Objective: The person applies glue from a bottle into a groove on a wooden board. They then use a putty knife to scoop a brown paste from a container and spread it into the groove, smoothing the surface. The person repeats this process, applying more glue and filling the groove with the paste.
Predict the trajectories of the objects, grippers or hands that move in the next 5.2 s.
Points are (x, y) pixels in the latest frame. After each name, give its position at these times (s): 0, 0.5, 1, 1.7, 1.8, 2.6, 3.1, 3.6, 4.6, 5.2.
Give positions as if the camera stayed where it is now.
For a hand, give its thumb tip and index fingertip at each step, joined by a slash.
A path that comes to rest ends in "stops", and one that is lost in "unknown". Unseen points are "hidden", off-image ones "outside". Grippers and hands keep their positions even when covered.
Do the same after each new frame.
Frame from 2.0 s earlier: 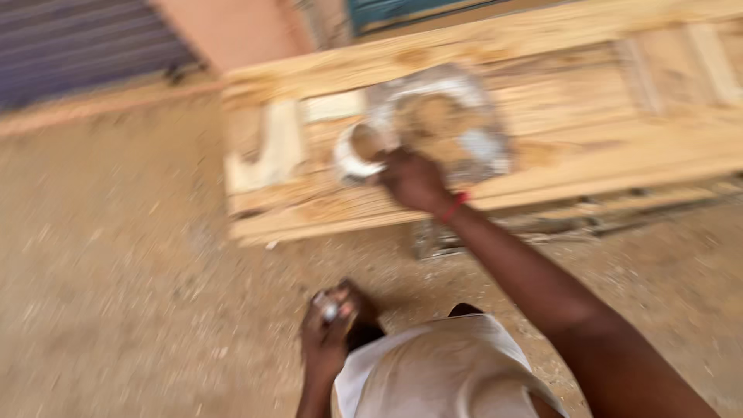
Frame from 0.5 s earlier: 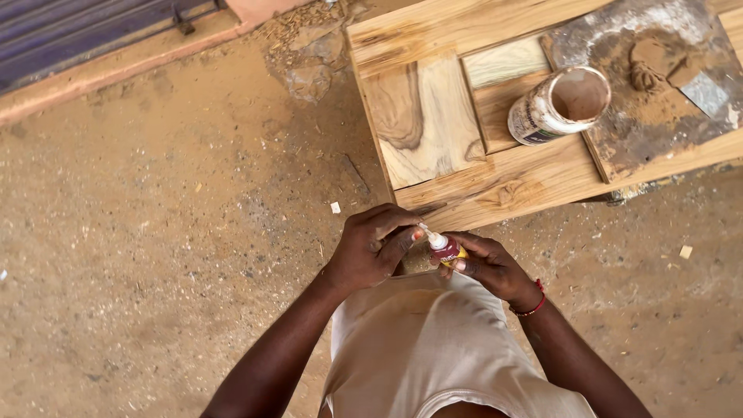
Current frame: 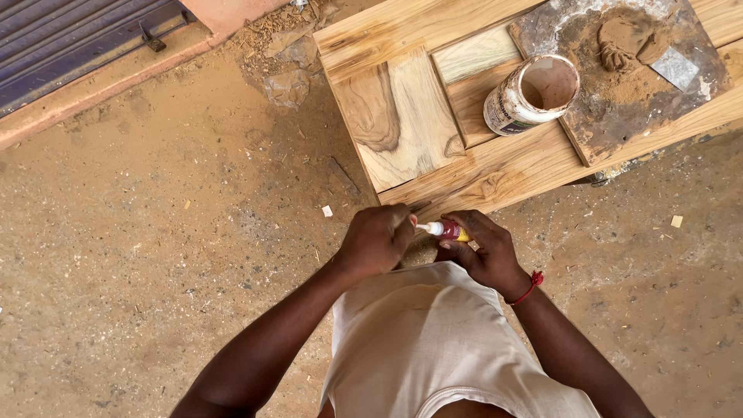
small maroon and yellow glue bottle: (450, 231) (451, 242) (458, 242) (458, 233) (463, 241) (452, 217) (431, 210) (421, 208) (426, 208) (434, 205)
tiny translucent bottle cap: (417, 225) hidden hidden hidden hidden hidden (406, 156) stops
left hand: (411, 222)/(409, 224) (401, 245)/(415, 224) (409, 249)/(417, 234) (426, 228)/(423, 229) (432, 244)/(427, 237) (426, 160)/(412, 156) (354, 199)/(358, 198) (359, 268)/(362, 269) (360, 275)/(362, 274) (360, 276)/(359, 277)
right hand: (445, 241)/(448, 212) (458, 250)/(440, 230) (457, 258)/(446, 229) (449, 241)/(445, 217) (450, 254)/(444, 233) (441, 231)/(444, 208) (426, 220)/(423, 200) (423, 218)/(417, 203) (429, 215)/(421, 203) (439, 208)/(432, 199)

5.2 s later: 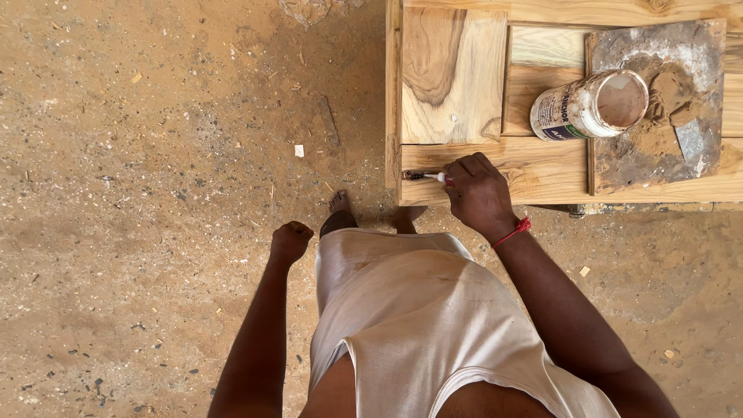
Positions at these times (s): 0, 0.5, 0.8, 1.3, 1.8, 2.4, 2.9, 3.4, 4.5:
small maroon and yellow glue bottle: (448, 179) (464, 181) (472, 182) (478, 171) (445, 153) (458, 153) (459, 155) (449, 155) (459, 162)
left hand: (311, 231)/(308, 232) (309, 230)/(305, 232) (307, 229)/(304, 230) (305, 229)/(300, 230) (299, 237)/(295, 238) stops
right hand: (450, 184)/(449, 173) (464, 187)/(463, 173) (471, 185)/(473, 175) (464, 178)/(473, 162) (437, 160)/(438, 144) (457, 160)/(458, 145) (457, 161)/(459, 145) (451, 160)/(449, 148) (454, 165)/(456, 151)

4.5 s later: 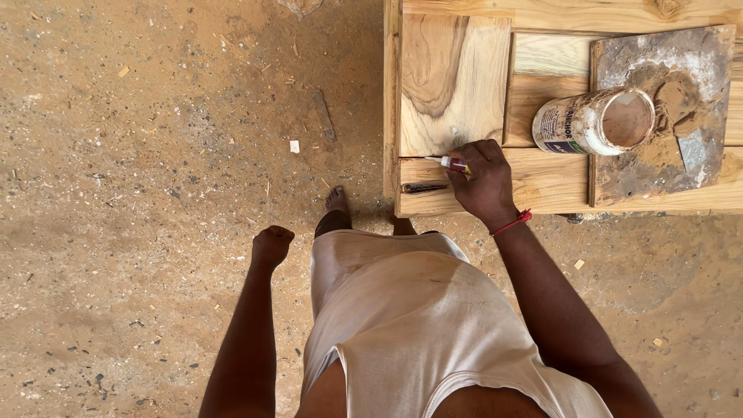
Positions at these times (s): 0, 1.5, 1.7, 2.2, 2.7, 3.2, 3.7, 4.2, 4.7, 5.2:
small maroon and yellow glue bottle: (456, 164) (538, 191) stops
white plastic jar of brown powder: (593, 122) (612, 118) (610, 128) (459, 189) (454, 196) (532, 194) (424, 121) (433, 91) (535, 89) (536, 95)
flat metal putty knife: (691, 147) (691, 147) (691, 147) (691, 147) (691, 147) (691, 147) (691, 147) (691, 147) (652, 164) (649, 164)
left hand: (291, 233)/(288, 234) (400, 162)/(400, 154) (524, 190)/(542, 106) (469, 224)/(489, 144) (468, 234)/(469, 148) (512, 234)/(542, 142) (437, 172)/(407, 63) (445, 146)/(421, 39) (525, 131)/(550, 35) (520, 147)/(533, 45)
right hand: (450, 169)/(453, 155) (582, 144)/(655, 81) (572, 155)/(659, 100) (516, 137)/(489, 129) (476, 154)/(455, 150) (559, 160)/(542, 157) (431, 180)/(413, 186) (496, 180)/(467, 165) (648, 191)/(661, 180) (648, 182)/(663, 182)

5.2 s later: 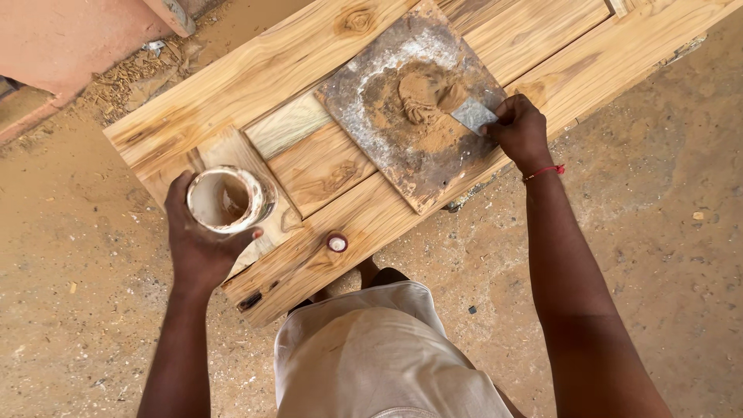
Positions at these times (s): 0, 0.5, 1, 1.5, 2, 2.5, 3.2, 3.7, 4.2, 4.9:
white plastic jar of brown powder: (229, 200) (246, 183) stops
flat metal putty knife: (470, 113) (506, 110) (489, 114) (470, 119) (467, 120) (349, 207) (280, 273) (284, 266) (280, 253) (280, 236)
left hand: (266, 233)/(190, 174) (276, 209)/(234, 178) (429, 166)/(416, 134) (459, 151)/(432, 121) (413, 181)/(412, 148) (267, 323)/(265, 309) (287, 304)/(277, 283) (289, 302)/(281, 282) (287, 309)/(282, 297) (273, 318)/(270, 311)
right hand: (484, 127)/(499, 116) (504, 128)/(512, 114) (486, 122)/(492, 129) (465, 129)/(473, 137) (471, 130)/(481, 132) (367, 214)/(370, 209) (290, 272)/(289, 267) (292, 268)/(292, 264) (286, 252)/(294, 252) (286, 241)/(294, 242)

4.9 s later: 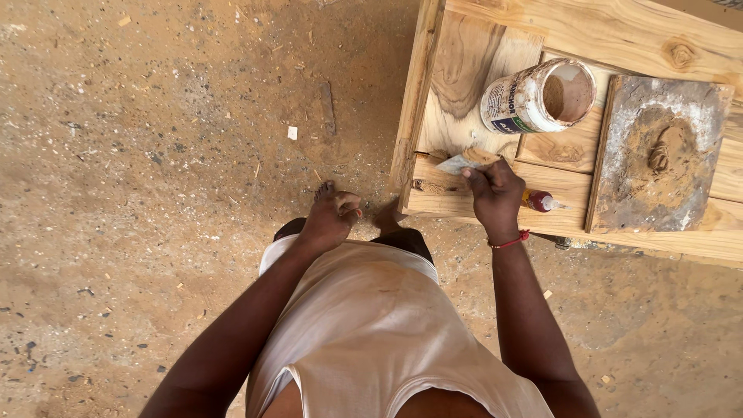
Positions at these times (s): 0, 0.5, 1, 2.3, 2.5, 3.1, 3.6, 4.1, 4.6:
flat metal putty knife: (463, 161) (461, 148) (459, 145) (468, 153) (464, 164) (462, 147) (466, 154) stops
left hand: (357, 212)/(355, 204) (347, 216)/(344, 209) (340, 213)/(338, 206) (335, 212)/(332, 207) (334, 212)/(331, 206) stops
right hand: (465, 170)/(473, 177) (465, 153)/(472, 159) (466, 153)/(469, 149) (471, 154)/(471, 150) (469, 165)/(472, 160) (464, 151)/(466, 145) (467, 155)/(471, 148) (461, 160)/(463, 154) (466, 159)/(476, 163)

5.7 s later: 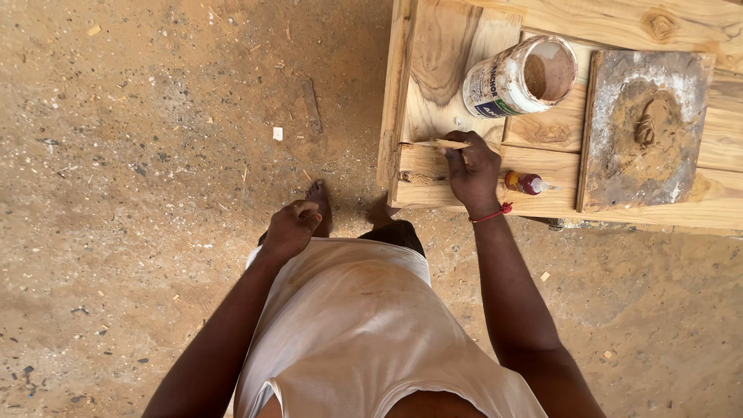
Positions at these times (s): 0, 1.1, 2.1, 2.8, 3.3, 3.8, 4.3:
flat metal putty knife: (442, 144) (439, 158) (439, 154) (432, 175) (433, 147) (429, 137) (433, 139)
left hand: (318, 216)/(313, 208) (318, 212)/(316, 205) (317, 215)/(314, 208) (313, 212)/(311, 208) (313, 213)/(310, 207) (310, 216)/(308, 211) (361, 194)/(359, 176)
right hand: (441, 147)/(442, 140) (444, 161)/(450, 161) (441, 157)/(441, 152) (435, 177)/(443, 177) (435, 156)/(449, 159) (434, 145)/(446, 150) (438, 145)/(455, 153)

